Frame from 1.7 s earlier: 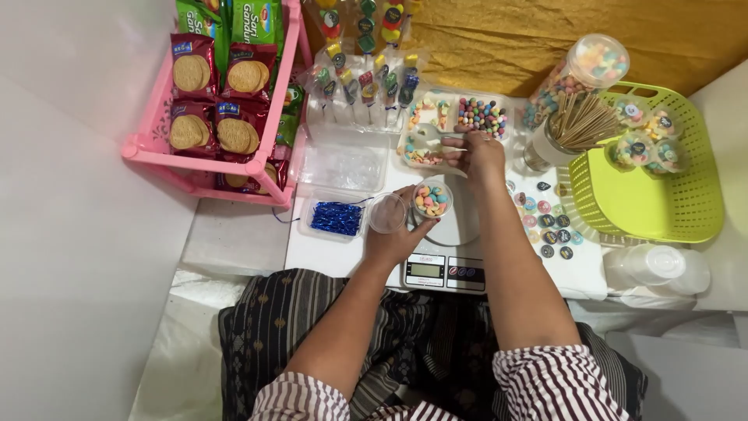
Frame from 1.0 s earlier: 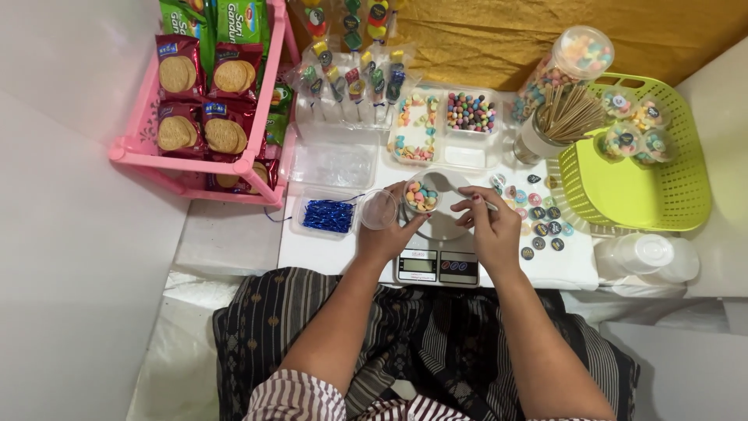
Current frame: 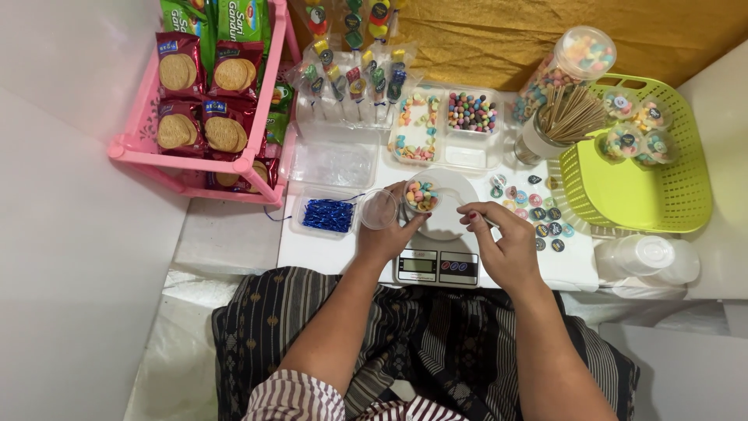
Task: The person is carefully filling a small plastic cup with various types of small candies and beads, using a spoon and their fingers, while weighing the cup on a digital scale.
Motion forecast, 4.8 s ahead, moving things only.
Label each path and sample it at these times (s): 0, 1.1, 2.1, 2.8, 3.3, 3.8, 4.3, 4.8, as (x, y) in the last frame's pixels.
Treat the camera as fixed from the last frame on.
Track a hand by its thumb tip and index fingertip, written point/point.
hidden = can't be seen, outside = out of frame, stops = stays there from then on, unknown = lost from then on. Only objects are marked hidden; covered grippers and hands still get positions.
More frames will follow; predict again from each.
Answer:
clear lidded cup of pastel candies: (420, 196) (419, 196) (421, 198) (438, 208) (447, 200) (438, 202) (440, 204) (451, 222)
metal spoon: (444, 205) (442, 203) (425, 139) stops
left hand: (425, 216)/(409, 184) (425, 217)/(408, 184) (426, 218)/(408, 186) (433, 228)/(433, 186) (422, 216)/(420, 176) (434, 215)/(425, 180) (434, 215)/(427, 190) (439, 214)/(449, 195)
right hand: (473, 210)/(458, 213) (465, 210)/(449, 213) (471, 178)/(469, 162) (463, 208)/(459, 202) (471, 203)/(468, 196) (480, 200)/(463, 199) (466, 208)/(461, 197) (479, 204)/(461, 201)

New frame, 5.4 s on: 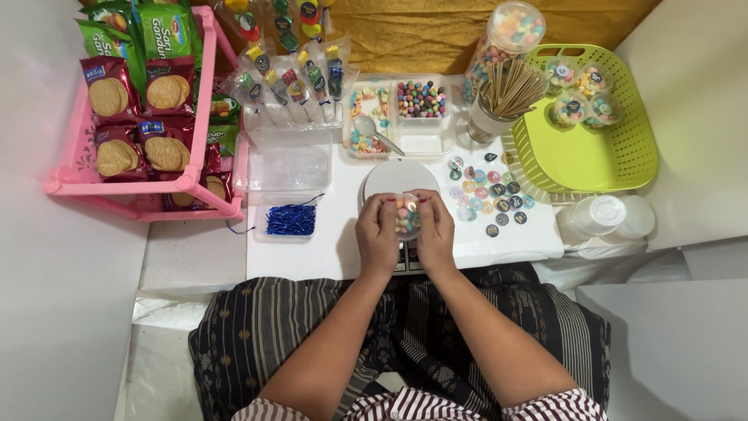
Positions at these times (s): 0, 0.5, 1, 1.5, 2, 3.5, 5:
clear lidded cup of pastel candies: (404, 216) (407, 212) (404, 205) (404, 206) (404, 206) (404, 208) (400, 201)
round black sticker: (490, 157) (490, 157) (490, 157) (490, 157) hidden (418, 192) (395, 209)
left hand: (391, 198)/(402, 205) (391, 194)/(403, 197) (396, 184)/(385, 183) (470, 240)/(473, 216) (474, 250)/(468, 220) (391, 205)/(382, 190) (394, 212)/(383, 189)
right hand: (424, 197)/(407, 197) (427, 191)/(412, 194) (493, 177)/(482, 171) (486, 180)/(486, 161) (498, 177)/(498, 154) (427, 193)/(424, 190) (400, 205)/(404, 199)

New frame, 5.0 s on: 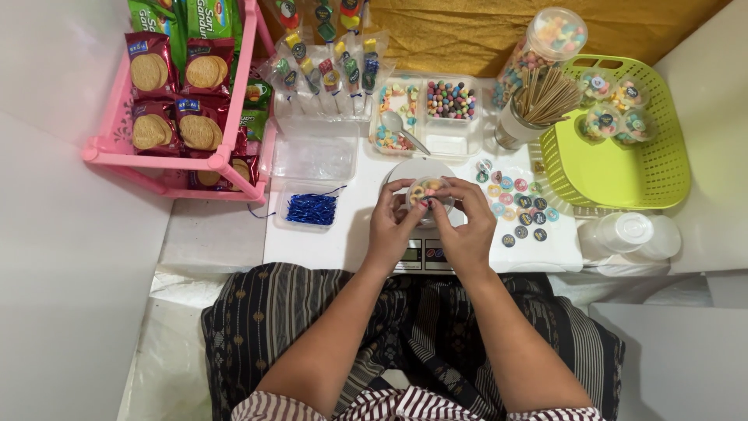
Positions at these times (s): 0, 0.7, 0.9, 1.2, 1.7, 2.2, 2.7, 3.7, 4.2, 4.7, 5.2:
clear lidded cup of pastel candies: (427, 195) (424, 196) (425, 196) (430, 198) (418, 199) (422, 198) (596, 145) (568, 132) stops
round black sticker: (425, 202) (424, 200) (426, 202) (429, 204) (419, 202) (423, 203) (592, 149) (563, 132) stops
clear plastic cup with hinged lid: hidden hidden hidden hidden hidden hidden hidden hidden (624, 230) (669, 218) (412, 194)
clear plastic cup with hinged lid: (626, 232) (626, 232) (626, 232) (626, 232) (626, 232) (626, 232) (626, 232) (626, 232) (631, 229) (682, 217) (510, 184)
left hand: (422, 206)/(413, 182) (416, 203)/(410, 180) (418, 203)/(410, 181) (427, 207)/(418, 182) (409, 200)/(405, 189) (419, 204)/(408, 183) (396, 205)/(386, 177) (393, 206)/(385, 184) stops
right hand: (432, 198)/(437, 193) (426, 205)/(432, 177) (426, 205)/(433, 176) (442, 196)/(439, 179) (425, 203)/(427, 181) (419, 208)/(425, 177) (593, 156)/(618, 132) (573, 152)/(594, 124) (615, 234)/(638, 216) (689, 232)/(705, 198) (538, 190)/(530, 159)

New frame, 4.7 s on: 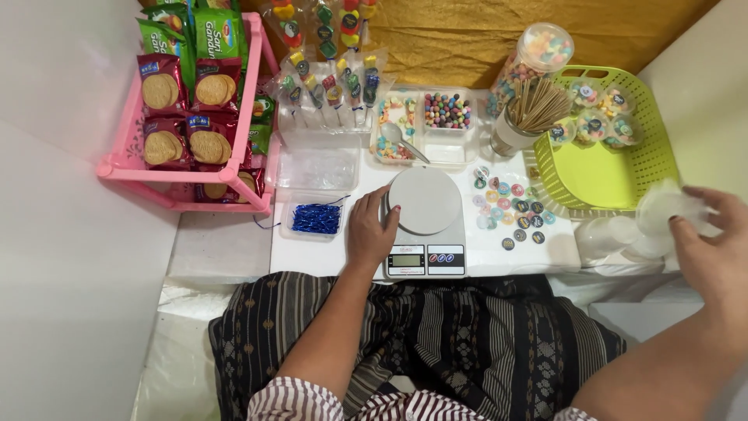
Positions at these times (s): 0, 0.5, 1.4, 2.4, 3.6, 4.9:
clear plastic cup with hinged lid: (662, 213) (414, 197) (405, 192) (424, 202) (428, 194) (409, 200)
clear plastic cup with hinged lid: (671, 208) (507, 181) (461, 180) (382, 181) (639, 237) (649, 251)
left hand: (396, 209)/(387, 189) (397, 208)/(391, 186) (409, 208)/(380, 169) (371, 188)/(372, 169) (438, 233)/(422, 184) (423, 215)/(398, 167)
right hand: (681, 225)/(694, 193) (535, 189)/(526, 160) (489, 185)/(481, 153) (422, 216)/(434, 188) (626, 251)/(646, 217) (441, 203)/(441, 187)

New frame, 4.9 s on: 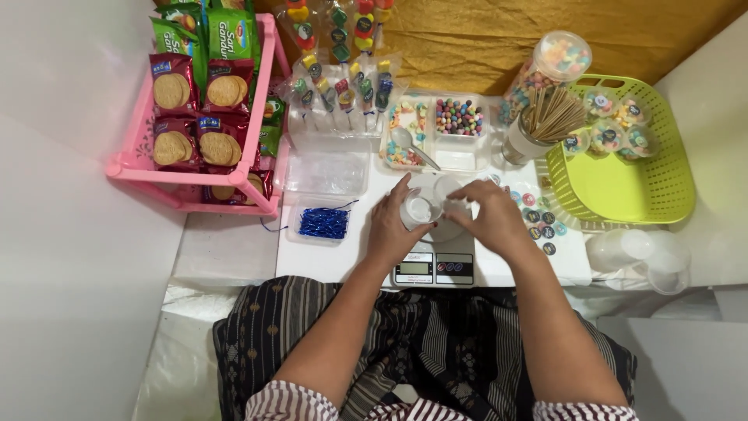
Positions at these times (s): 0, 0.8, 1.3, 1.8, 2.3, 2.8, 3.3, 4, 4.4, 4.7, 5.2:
metal spoon: (413, 147) (428, 119) (414, 106) (426, 105) (417, 120) (424, 136) (439, 130) (452, 197) (452, 199) (446, 206) (435, 213)
right hand: (452, 215)/(453, 198) (449, 120)/(453, 120) (422, 108)/(416, 104) (440, 109)/(435, 109) (425, 116)/(423, 114) (451, 127)/(439, 126) (473, 130)/(464, 124) (489, 194)/(477, 190) (478, 198)/(472, 195) (462, 208)/(456, 203) (449, 216)/(438, 214)

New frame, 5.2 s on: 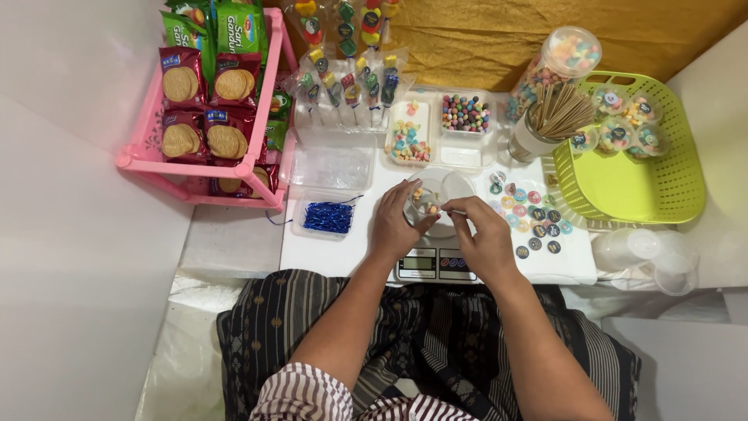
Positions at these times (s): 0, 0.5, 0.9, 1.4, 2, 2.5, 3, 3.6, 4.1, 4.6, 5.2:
metal spoon: (441, 207) (442, 206) (446, 201) (458, 154) (436, 135) (430, 141) (451, 145) (452, 197) (442, 203) (440, 207) (448, 206)
right hand: (455, 211)/(443, 208) (459, 208)/(449, 205) (467, 203)/(457, 203) (483, 160)/(468, 151) (457, 131)/(447, 131) (459, 134)/(449, 132) (493, 144)/(483, 138) (467, 202)/(461, 194) (465, 209)/(453, 204) (463, 211)/(452, 207) (472, 211)/(460, 211)

